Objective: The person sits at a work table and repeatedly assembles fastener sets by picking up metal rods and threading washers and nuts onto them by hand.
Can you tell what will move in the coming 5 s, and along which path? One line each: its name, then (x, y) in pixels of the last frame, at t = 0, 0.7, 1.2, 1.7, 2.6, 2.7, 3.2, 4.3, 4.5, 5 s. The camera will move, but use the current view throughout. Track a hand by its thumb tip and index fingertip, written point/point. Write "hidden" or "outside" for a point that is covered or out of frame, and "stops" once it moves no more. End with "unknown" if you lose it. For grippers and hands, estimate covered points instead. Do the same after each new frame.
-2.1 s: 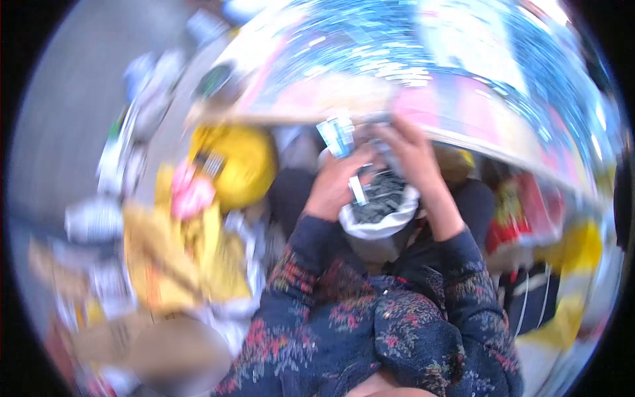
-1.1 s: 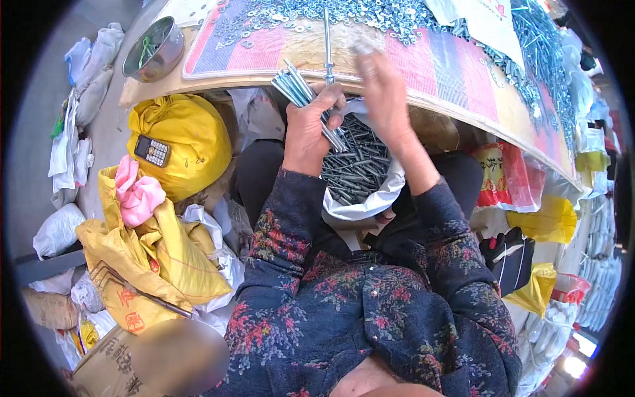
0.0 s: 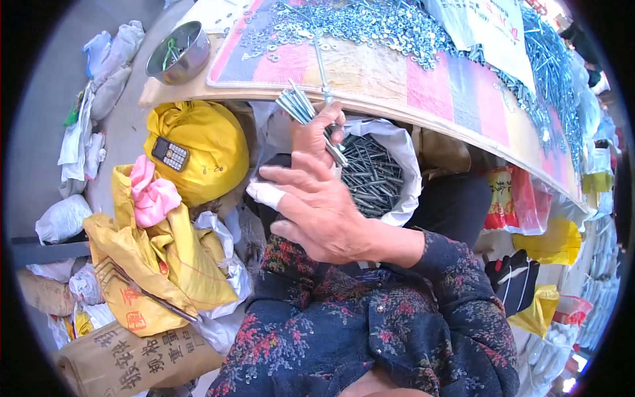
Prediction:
bundle of metal rods: (311, 124) (298, 127) (320, 148) (361, 161) (367, 141) (370, 140) (359, 143) (322, 150) (312, 145) (296, 138)
long threaded metal rod: hidden hidden hidden (373, 146) (402, 111) (405, 110) (396, 109) (349, 116) (330, 107) (318, 99)
short metal sleeve: hidden hidden hidden hidden hidden hidden (466, 61) (339, 143) (329, 138) (317, 127)
left hand: (334, 109)/(335, 105) (327, 114)/(326, 119) (346, 141)/(355, 140) (386, 155)/(395, 155) (389, 134)/(389, 143) (393, 133)/(392, 143) (384, 135)/(385, 142) (331, 120)/(346, 122) (319, 122)/(331, 120) (318, 120)/(323, 124)
right hand: (314, 178)/(308, 175) (326, 157)/(332, 135) (371, 159)/(375, 157) (377, 125)/(371, 127) (473, 53)/(476, 63) (474, 58)/(477, 66) (473, 58)/(468, 54) (343, 130)/(338, 132) (330, 123)/(325, 119) (312, 92)/(311, 95)

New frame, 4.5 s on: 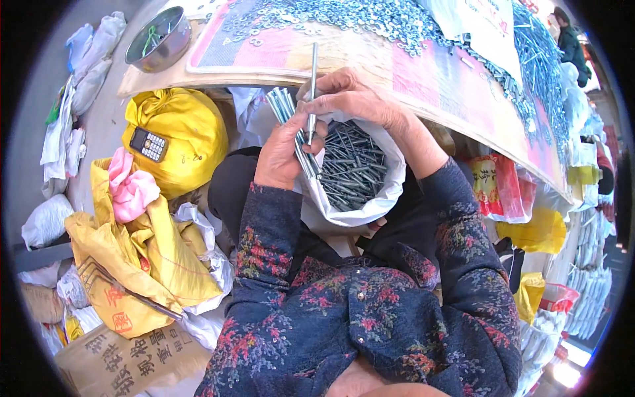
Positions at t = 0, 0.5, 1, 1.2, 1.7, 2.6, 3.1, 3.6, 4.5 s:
bundle of metal rods: (294, 131) (277, 123) (284, 124) (290, 123) (282, 118) (339, 128) (341, 126) (352, 122) (336, 117)
long threaded metal rod: (313, 92) (300, 84) (299, 81) (312, 83) (294, 77) (369, 94) (370, 94) (382, 98) hidden
short metal sleeve: (312, 123) (299, 112) (301, 109) hidden hidden hidden hidden hidden hidden
left hand: (301, 107)/(314, 105) (300, 105)/(305, 109) (297, 101)/(308, 101) (313, 103)/(319, 104) (294, 95)/(302, 94) (363, 117)/(366, 118) (365, 120)/(364, 119) (370, 126)/(368, 119) (347, 141)/(354, 120)
right hand: (313, 107)/(307, 104) (294, 76)/(293, 80) (313, 31)/(318, 32) (323, 43)/(320, 53) (302, 79)/(301, 75) (383, 56)/(385, 68) (432, 44)/(435, 46) (426, 54)/(427, 51) (370, 102)/(372, 92)

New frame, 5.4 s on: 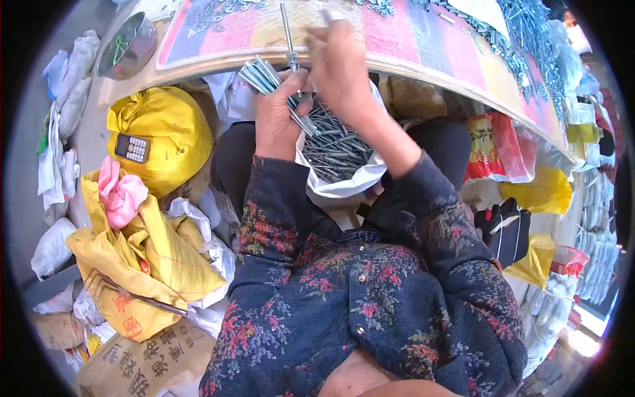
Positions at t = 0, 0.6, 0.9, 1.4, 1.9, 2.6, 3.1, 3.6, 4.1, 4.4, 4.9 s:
bundle of metal rods: (279, 95) (273, 101) (253, 110) (300, 113) (314, 108) (313, 100) (299, 88) (315, 118) (309, 112) (260, 110) (261, 90)
long threaded metal rod: (291, 50) (293, 59) (330, 89) hidden hidden hidden hidden hidden hidden hidden hidden
long threaded metal rod: hidden hidden hidden (315, 95) (347, 65) (346, 62) (344, 81) (342, 101) (299, 78) (272, 66) (273, 46)
short metal sleeve: hidden hidden hidden hidden hidden (394, 21) hidden hidden hidden (275, 96) hidden
left hand: (301, 75)/(300, 72) (298, 81)/(298, 80) (287, 98)/(287, 94) (323, 99)/(326, 99) (337, 93)/(339, 99) (338, 84)/(341, 92) (310, 111)/(315, 89) (338, 110)/(340, 111) (325, 130)/(339, 110) (279, 85)/(287, 83) (279, 63)/(286, 63)
right hand: (286, 126)/(291, 119) (301, 70)/(310, 54) (319, 101)/(323, 100) (323, 60)/(323, 69) (411, 11)/(408, 21) (402, 14)/(389, 13) (321, 66)/(320, 58) (360, 90)/(361, 90) (333, 68)/(334, 68) (284, 17)/(287, 26) (281, 21)/(279, 16)

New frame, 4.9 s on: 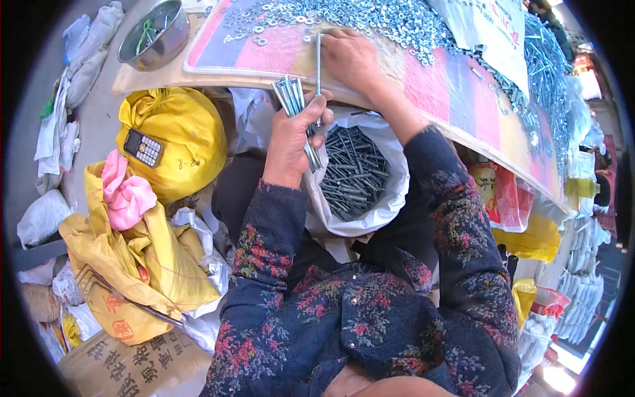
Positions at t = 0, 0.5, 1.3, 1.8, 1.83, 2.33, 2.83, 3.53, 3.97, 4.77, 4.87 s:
bundle of metal rods: (298, 121) (326, 130) (303, 123) (292, 124) (296, 125) (349, 146) (349, 142) (340, 144) (318, 134) (295, 100) (286, 105)
long threaded metal rod: (319, 77) (350, 91) (318, 89) (311, 77) (318, 82) (386, 105) (385, 107) (374, 112) hidden hidden hidden
left hand: (322, 99)/(327, 98) (350, 111)/(354, 114) (323, 98)/(328, 98) (320, 101)/(322, 101) (322, 103)/(325, 104) (376, 135)/(377, 137) (379, 137)/(376, 135) (370, 142)/(368, 138) (335, 150)/(345, 134) (343, 134)/(351, 119) (330, 135)/(339, 117)
right hand: (325, 48)/(323, 41) (378, 57)/(380, 48) (332, 74)/(329, 65) (320, 34)/(322, 38) (327, 36)/(327, 44) (406, 72)/(398, 80) (431, 58)/(434, 59) (394, 73)/(400, 80) (352, 107)/(358, 101) (308, 136)/(322, 108) (284, 164)/(295, 130)

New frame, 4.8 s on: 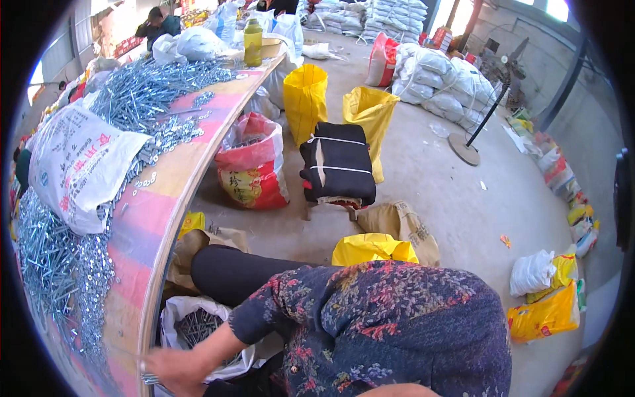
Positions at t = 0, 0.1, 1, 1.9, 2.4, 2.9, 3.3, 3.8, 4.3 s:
bundle of metal rods: (152, 379) (155, 387) (169, 376) (167, 381) (172, 374) (178, 355) (175, 349) (171, 354) (173, 359)
long threaded metal rod: hidden hidden hidden hidden hidden (160, 330) (154, 321) (145, 321) (150, 329)
short metal sleeve: hidden hidden hidden hidden hidden hidden hidden (118, 248) (126, 284)
left hand: (172, 351)/(164, 340) (173, 363)/(162, 351) (156, 360)/(154, 357) (172, 366)/(173, 365) (178, 359)/(180, 359) (165, 342)/(173, 334) (165, 335)/(172, 329) (160, 338)/(167, 332) (165, 342)/(172, 339)
right hand: (171, 381)/(154, 367) outside/(164, 392) (148, 360)/(141, 356) (160, 368)/(164, 363) (165, 365)/(168, 360) (133, 310)/(144, 313) (123, 291)/(134, 293) (115, 243)/(120, 246) (120, 277)/(123, 282)

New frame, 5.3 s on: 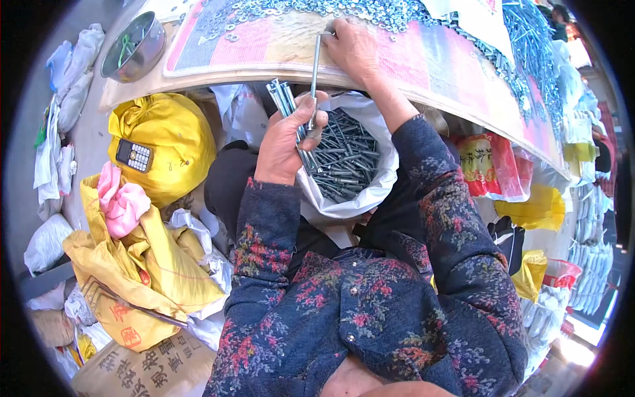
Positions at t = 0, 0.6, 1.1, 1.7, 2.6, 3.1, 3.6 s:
bundle of metal rods: (293, 124) (297, 123) (263, 114) (317, 127) (323, 122) (294, 116) (281, 117)
long threaded metal rod: (314, 81) (320, 80) (275, 71) (344, 84) (355, 90) (312, 70) (290, 68)
left hand: (310, 99)/(323, 96) (316, 99)/(324, 100) (278, 82)/(282, 83) (341, 108)/(342, 107) (350, 113)/(346, 113) (318, 96)/(319, 95) (301, 95)/(301, 96)
right hand: (323, 35)/(333, 28) (326, 48)/(324, 45) (280, 13)/(288, 14) (354, 44)/(356, 56) (371, 45)/(373, 56) (342, 67)/(353, 69) (291, 149)/(289, 128)

